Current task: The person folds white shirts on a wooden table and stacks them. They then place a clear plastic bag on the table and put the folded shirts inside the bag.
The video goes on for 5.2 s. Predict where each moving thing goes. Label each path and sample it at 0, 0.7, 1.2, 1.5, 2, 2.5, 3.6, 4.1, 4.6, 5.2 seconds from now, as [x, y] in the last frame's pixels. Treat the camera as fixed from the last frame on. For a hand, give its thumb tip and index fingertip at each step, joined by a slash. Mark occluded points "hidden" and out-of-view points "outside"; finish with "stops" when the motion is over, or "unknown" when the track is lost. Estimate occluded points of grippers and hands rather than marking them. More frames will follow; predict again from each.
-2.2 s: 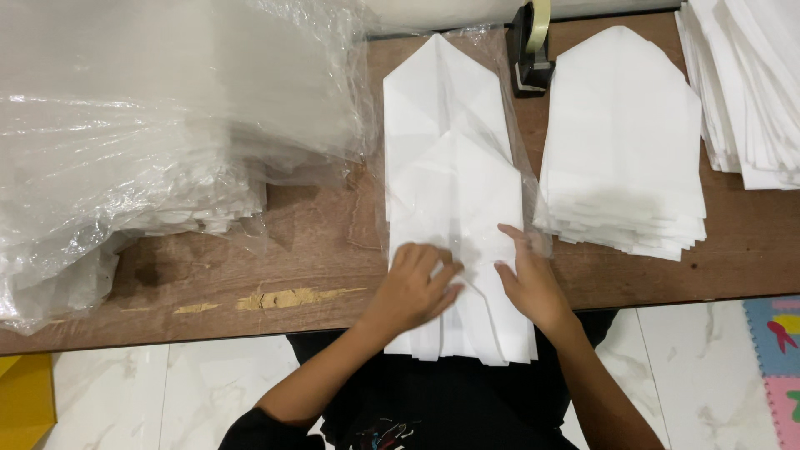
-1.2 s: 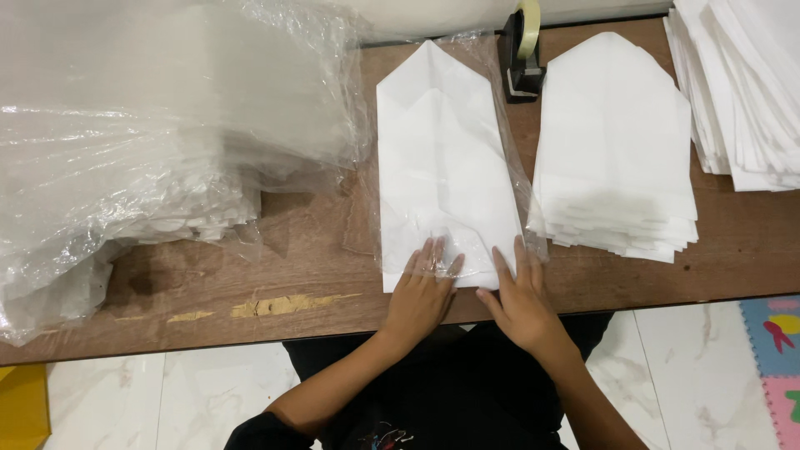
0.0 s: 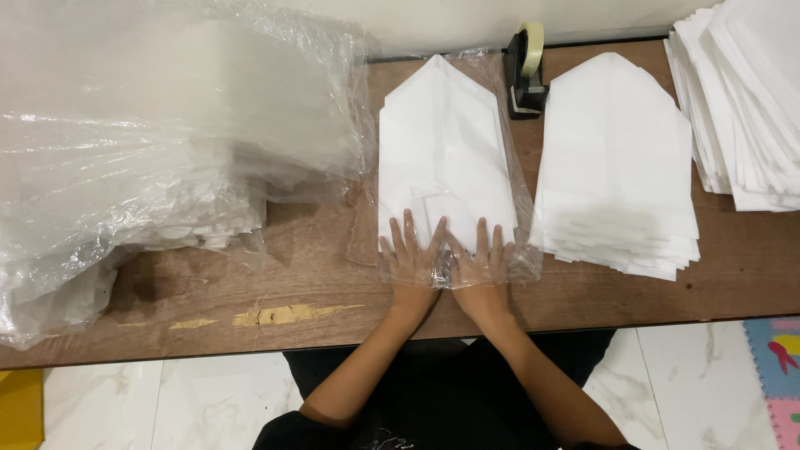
bunch of folded white fabric pieces: [445, 167] [445, 154] stops
bunch of folded white fabric pieces: [615, 160] [615, 160] [615, 160] [615, 160] [615, 160] [611, 154] [624, 168] [626, 168] [613, 151] [621, 144]
left hand: [439, 253]/[446, 219] [444, 263]/[444, 224] [449, 268]/[443, 223] [449, 267]/[443, 222] [465, 294]/[447, 262] [475, 351]/[492, 319] [551, 205]/[552, 192] [563, 191]/[550, 186] [569, 186]/[551, 181] [573, 174]/[562, 163]
right hand: [452, 259]/[449, 232] [457, 229]/[454, 208] [457, 231]/[454, 206] [463, 291]/[455, 269] [652, 207]/[691, 212] [645, 208]/[692, 226] [682, 242]/[689, 221] [695, 220]/[691, 213] [660, 210]/[662, 197] [689, 184]/[710, 181]

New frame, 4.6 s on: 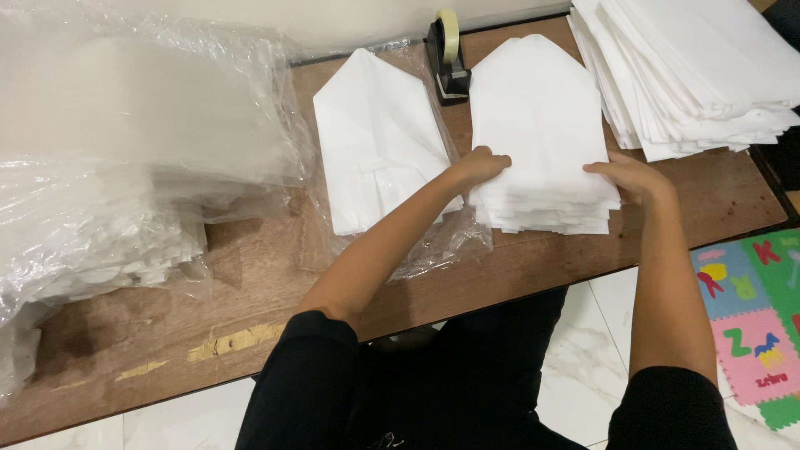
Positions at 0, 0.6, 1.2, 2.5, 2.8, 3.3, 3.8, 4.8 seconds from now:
bunch of folded white fabric pieces: [539, 121] [544, 114] [548, 134] [569, 137] [582, 121] [585, 135] [539, 142] [506, 254]
left hand: [506, 161]/[490, 158] [507, 148]/[496, 140] [514, 160]/[495, 127] [526, 172]/[526, 122] [551, 214]/[572, 149] [477, 190]/[460, 129] [458, 235]/[443, 203] [374, 230]/[371, 223]
right hand: [588, 171]/[588, 159] [608, 143]/[625, 138] [586, 174]/[606, 147] [576, 161]/[607, 116] [604, 136]/[618, 105] [573, 159]/[596, 132] [459, 248]/[501, 176] [573, 313]/[542, 269]

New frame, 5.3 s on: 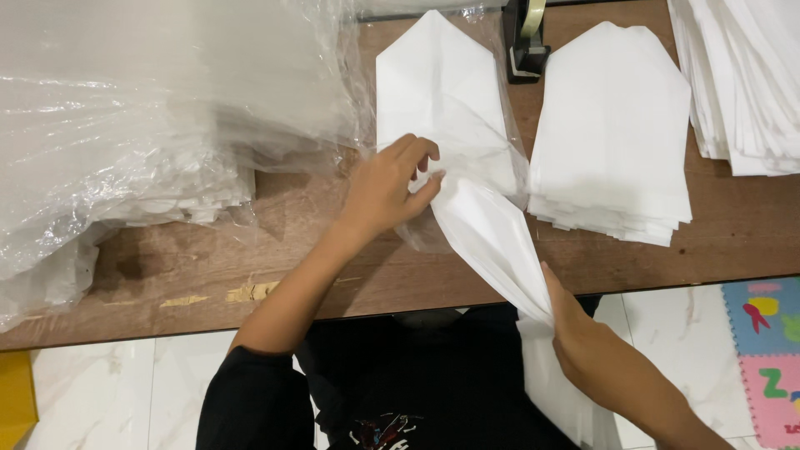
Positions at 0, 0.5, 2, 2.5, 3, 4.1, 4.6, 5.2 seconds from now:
bunch of folded white fabric pieces: [506, 256] [478, 226] [444, 182] [441, 167] [452, 153] [447, 125] [448, 121] [452, 120]
clear plastic bag: [442, 127] [443, 126] [441, 134] [441, 134] [441, 134] [449, 139] stops
left hand: [440, 179]/[435, 162] [455, 214]/[454, 201] [447, 289]/[462, 245] [429, 247]/[438, 223] [458, 245]/[463, 226] [413, 254]/[420, 241] [432, 270]/[436, 232] [413, 215]/[422, 185]
right hand: [586, 341]/[562, 268] [484, 274]/[488, 218] [505, 266]/[506, 234] [507, 268]/[515, 244] [544, 236]/[473, 195] [437, 204]/[447, 194] [432, 197]/[451, 195] [451, 240]/[454, 230]

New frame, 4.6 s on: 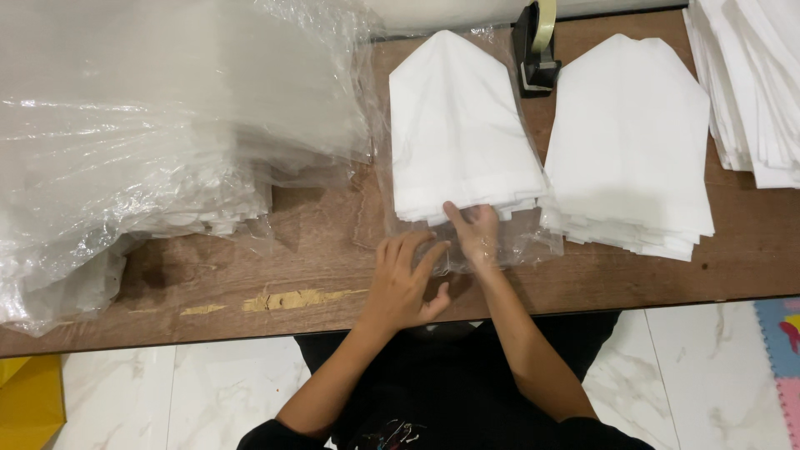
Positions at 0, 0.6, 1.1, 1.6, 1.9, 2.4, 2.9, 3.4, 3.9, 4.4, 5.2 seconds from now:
bunch of white fabric pieces with handles: [629, 141] [629, 141] [629, 141] [644, 143] [652, 149] [653, 187] [605, 227] [687, 136] [665, 129] [659, 97] [666, 162]
left hand: [443, 280]/[447, 242] [425, 226]/[434, 195] [421, 243]/[434, 213] [427, 223]/[451, 205] [567, 210]/[564, 182] [655, 168]/[650, 148] [599, 254]/[592, 253] [516, 178]/[543, 163] [556, 170]/[546, 159] [563, 160]/[559, 153] [618, 142]/[629, 130]
right hand: [445, 207]/[464, 204] [463, 250]/[466, 240] [605, 235]/[614, 208] [640, 237]/[630, 222] [737, 204]/[720, 185] outside [631, 268]/[638, 218] [734, 179]/[759, 145] [744, 138]/[732, 147] [732, 128]/[728, 126] [718, 162]/[703, 183]

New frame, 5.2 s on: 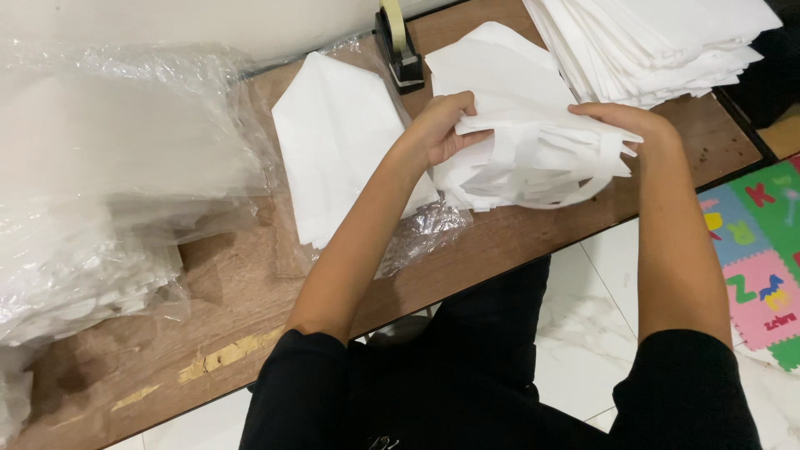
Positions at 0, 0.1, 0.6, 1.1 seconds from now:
bunch of white fabric pieces with handles: [531, 119] [536, 118] [540, 117] [468, 140]
left hand: [476, 113]/[484, 100] [477, 117]/[487, 104] [461, 112]/[443, 136] [432, 150]/[401, 115]
right hand: [568, 107]/[567, 128] [574, 108]/[576, 129] [593, 103]/[581, 94] [522, 157]/[522, 115]

